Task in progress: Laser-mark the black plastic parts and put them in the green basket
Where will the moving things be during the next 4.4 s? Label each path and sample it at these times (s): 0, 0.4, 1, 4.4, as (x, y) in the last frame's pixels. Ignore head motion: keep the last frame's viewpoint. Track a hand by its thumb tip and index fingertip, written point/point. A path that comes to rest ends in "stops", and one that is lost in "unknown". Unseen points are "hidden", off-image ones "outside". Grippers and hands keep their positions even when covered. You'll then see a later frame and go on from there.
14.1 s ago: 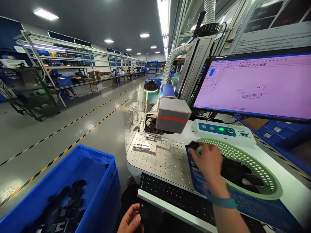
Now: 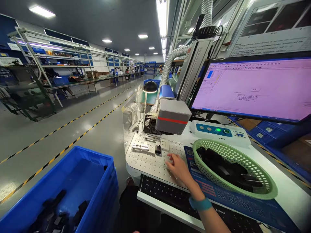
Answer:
bunch of black plastic parts: hidden hidden (144, 225) outside
black plastic part: (158, 150) (165, 149) hidden hidden
right hand: (168, 161)/(167, 156) (167, 151)/(168, 146) (148, 220)/(145, 211) (202, 152)/(213, 146)

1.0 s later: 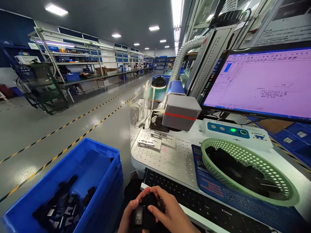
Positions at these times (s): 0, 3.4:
bunch of black plastic parts: (146, 212) (138, 222)
left hand: (137, 198)/(148, 189) (130, 204)/(141, 205)
right hand: (150, 208)/(148, 200) (211, 151)/(224, 146)

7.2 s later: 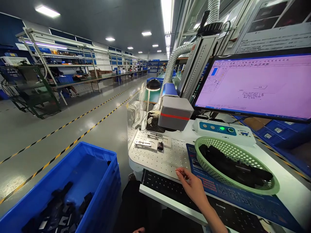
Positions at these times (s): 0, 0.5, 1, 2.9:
black plastic part: (160, 146) (160, 147) (210, 148) hidden
black plastic part: hidden hidden (143, 216) (160, 146)
right hand: (177, 172)/(177, 173) (166, 151)/(167, 144) (205, 147)/(215, 141) (170, 156)/(167, 150)

